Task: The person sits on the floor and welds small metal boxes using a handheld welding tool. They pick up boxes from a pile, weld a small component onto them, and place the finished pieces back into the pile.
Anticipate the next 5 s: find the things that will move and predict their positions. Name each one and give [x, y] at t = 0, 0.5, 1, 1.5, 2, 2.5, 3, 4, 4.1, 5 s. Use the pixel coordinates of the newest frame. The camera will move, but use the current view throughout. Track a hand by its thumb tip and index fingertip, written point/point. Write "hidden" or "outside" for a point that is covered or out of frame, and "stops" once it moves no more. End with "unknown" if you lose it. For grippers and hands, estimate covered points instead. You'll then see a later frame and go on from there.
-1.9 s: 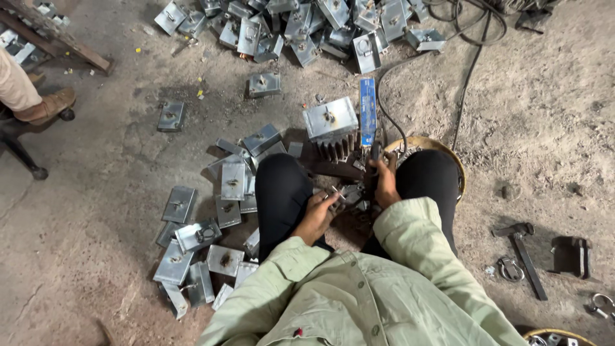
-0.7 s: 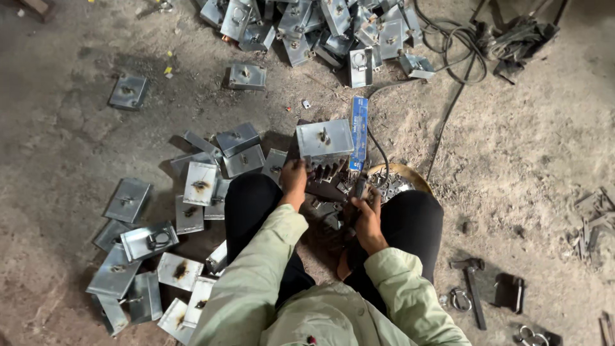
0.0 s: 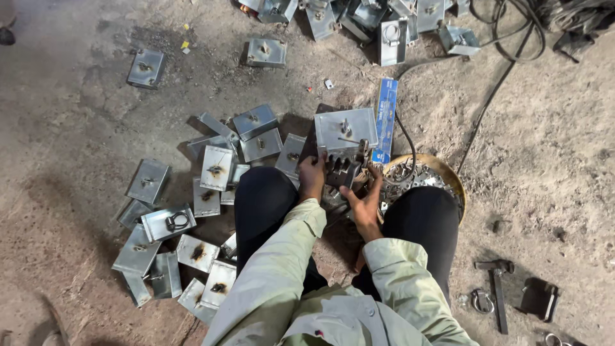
welding electrode holder: [357, 168] [351, 168] [345, 169] [344, 169] [342, 170] [341, 171] [342, 172] [338, 174] [338, 175] [359, 169]
right hand: [342, 189]/[368, 166] [334, 189]/[362, 167] [332, 192]/[359, 168] [332, 191]/[359, 167] [331, 192]/[356, 169] [330, 193]/[355, 169] [330, 194]/[353, 170] [331, 189]/[346, 170] [327, 191]/[346, 168] [343, 184]/[372, 162]

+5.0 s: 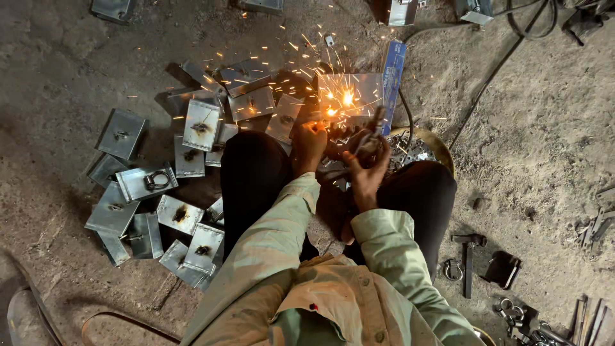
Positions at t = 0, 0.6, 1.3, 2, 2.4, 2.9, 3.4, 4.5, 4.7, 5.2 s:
welding electrode holder: [366, 140] [384, 141] [402, 149] [414, 157] [385, 152] [371, 153] [368, 154] [385, 151] [393, 149] [394, 151]
galvanized metal box: [350, 96] [350, 96] [350, 96] [358, 112] [331, 95] [332, 96] [336, 89] [328, 93] [330, 90] [340, 96]
left hand: [320, 123]/[319, 130] [316, 120]/[313, 124] [307, 54]/[302, 60] [324, 123]/[325, 126] [320, 122]/[319, 123] [323, 127]/[325, 118] [325, 130]/[327, 129] [324, 122]/[323, 116] [323, 119]/[325, 114] [339, 121]/[337, 128]
right hand: [346, 155]/[381, 134] [368, 157]/[398, 142] [389, 160]/[411, 153] [403, 164]/[425, 160] [364, 168]/[400, 153] [355, 170]/[385, 145] [354, 163]/[378, 144] [362, 156]/[399, 143] [375, 154]/[406, 146] [377, 156]/[408, 150]

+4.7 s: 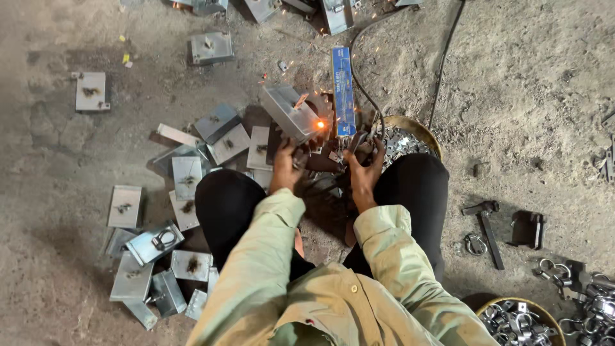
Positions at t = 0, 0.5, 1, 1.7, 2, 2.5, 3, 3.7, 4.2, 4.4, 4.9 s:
welding electrode holder: [359, 144] [360, 145] [358, 145] [362, 145] [362, 144] [362, 148] [361, 148] [351, 156] [340, 156] [334, 156] [319, 158]
galvanized metal box: [291, 112] [307, 114] [309, 115] [312, 116] stops
small metal tab: hidden hidden [305, 157] [303, 164] [303, 167] [302, 173] [303, 171] [284, 139] [291, 140] [295, 142] [299, 143]
left hand: [294, 139]/[295, 135] [313, 136]/[315, 143] [304, 161]/[300, 147] [288, 143]/[284, 137] [288, 160]/[288, 149] [299, 166]/[304, 160] [304, 173]/[300, 169] [286, 142]/[283, 142] [292, 146]/[287, 143] [297, 149]/[293, 147] [297, 147]/[295, 148]
right hand: [344, 153]/[372, 137] [345, 155]/[373, 140] [346, 155]/[374, 140] [349, 154]/[376, 142] [350, 152]/[376, 140] [352, 155]/[376, 143] [348, 158]/[374, 143] [339, 168]/[364, 148] [331, 175]/[354, 152] [324, 175]/[346, 151] [308, 179]/[333, 152]

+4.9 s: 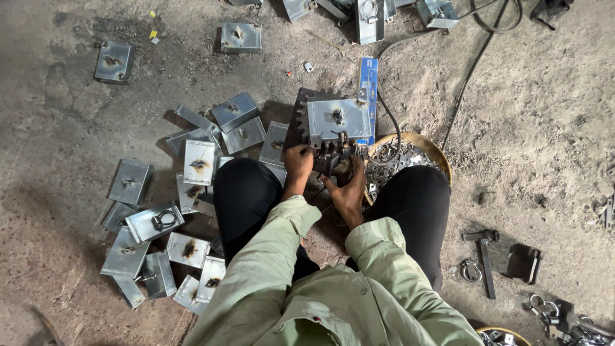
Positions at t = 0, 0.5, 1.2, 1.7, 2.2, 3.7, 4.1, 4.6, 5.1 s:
welding electrode holder: [337, 159] [330, 159] [332, 166] [329, 166] [329, 165] [389, 165] [384, 166] [352, 163] [342, 161]
galvanized metal box: [339, 118] [339, 118] [339, 118] [339, 118] [339, 118] [322, 127] [316, 114] [301, 118] [301, 114]
left hand: [313, 145]/[310, 146] [313, 145]/[311, 147] [313, 148]/[312, 150] [313, 212]/[311, 213] [319, 154]/[315, 154] [296, 138]/[297, 136] [300, 130]/[302, 126] [299, 138]/[301, 138] [298, 135]/[300, 133]
right hand: [323, 178]/[352, 155] [318, 180]/[343, 155] [318, 180]/[341, 157] [317, 180]/[335, 153] [321, 177]/[335, 153] [386, 166]/[378, 169] [371, 173]/[387, 168] [334, 179]/[368, 155] [324, 180]/[354, 153]

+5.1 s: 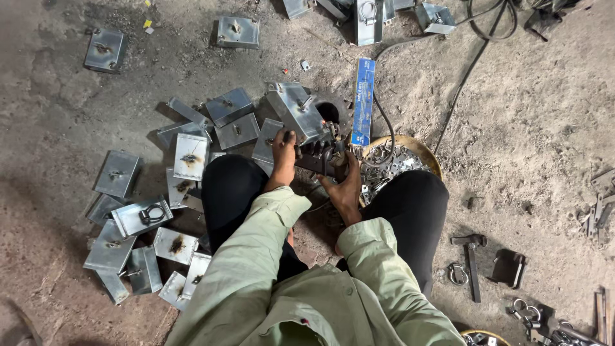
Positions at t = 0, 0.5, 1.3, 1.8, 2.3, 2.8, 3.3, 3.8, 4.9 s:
welding electrode holder: [335, 159] [330, 159] [332, 160] [357, 155] [364, 161] [365, 161] [375, 158] [371, 157] [374, 163]
left hand: [293, 132]/[295, 130] [294, 133]/[288, 124] [292, 133]/[292, 128] [291, 134]/[293, 133] [302, 135]/[301, 126] outside [170, 270]/[160, 269] [210, 222]/[202, 208] [189, 178]/[183, 180]
right hand: [318, 177]/[347, 152] [318, 175]/[342, 149] [321, 175]/[343, 149] [342, 167]/[370, 151] [352, 167]/[376, 161] [354, 170]/[378, 159] [369, 169]/[385, 159] [363, 168]/[382, 157] [364, 181]/[385, 163]

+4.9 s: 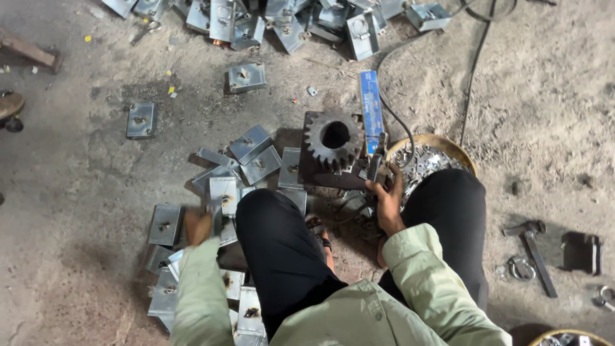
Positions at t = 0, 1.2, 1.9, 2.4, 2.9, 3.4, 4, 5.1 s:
welding electrode holder: [377, 165] [400, 160] [409, 162] [407, 159] [408, 164] [391, 161] [345, 159] [328, 162]
galvanized metal box: [213, 217] [322, 133] [322, 133] [322, 133] [322, 133] [329, 130] stops
small metal tab: hidden hidden hidden [347, 177] [343, 175] [323, 154] [313, 153] [315, 149]
left hand: [212, 211]/[207, 214] [292, 171]/[290, 173] [364, 192]/[373, 181] [342, 195]/[351, 180] [344, 188]/[347, 183] [325, 155]/[327, 159] [314, 158]/[312, 160] [313, 155]/[315, 157]
right hand: [370, 183]/[388, 163] [391, 171]/[406, 162] [401, 170]/[412, 162] [400, 168]/[408, 161] [401, 170]/[410, 163] [384, 175]/[397, 165] [334, 181]/[358, 155] [323, 186]/[342, 158]

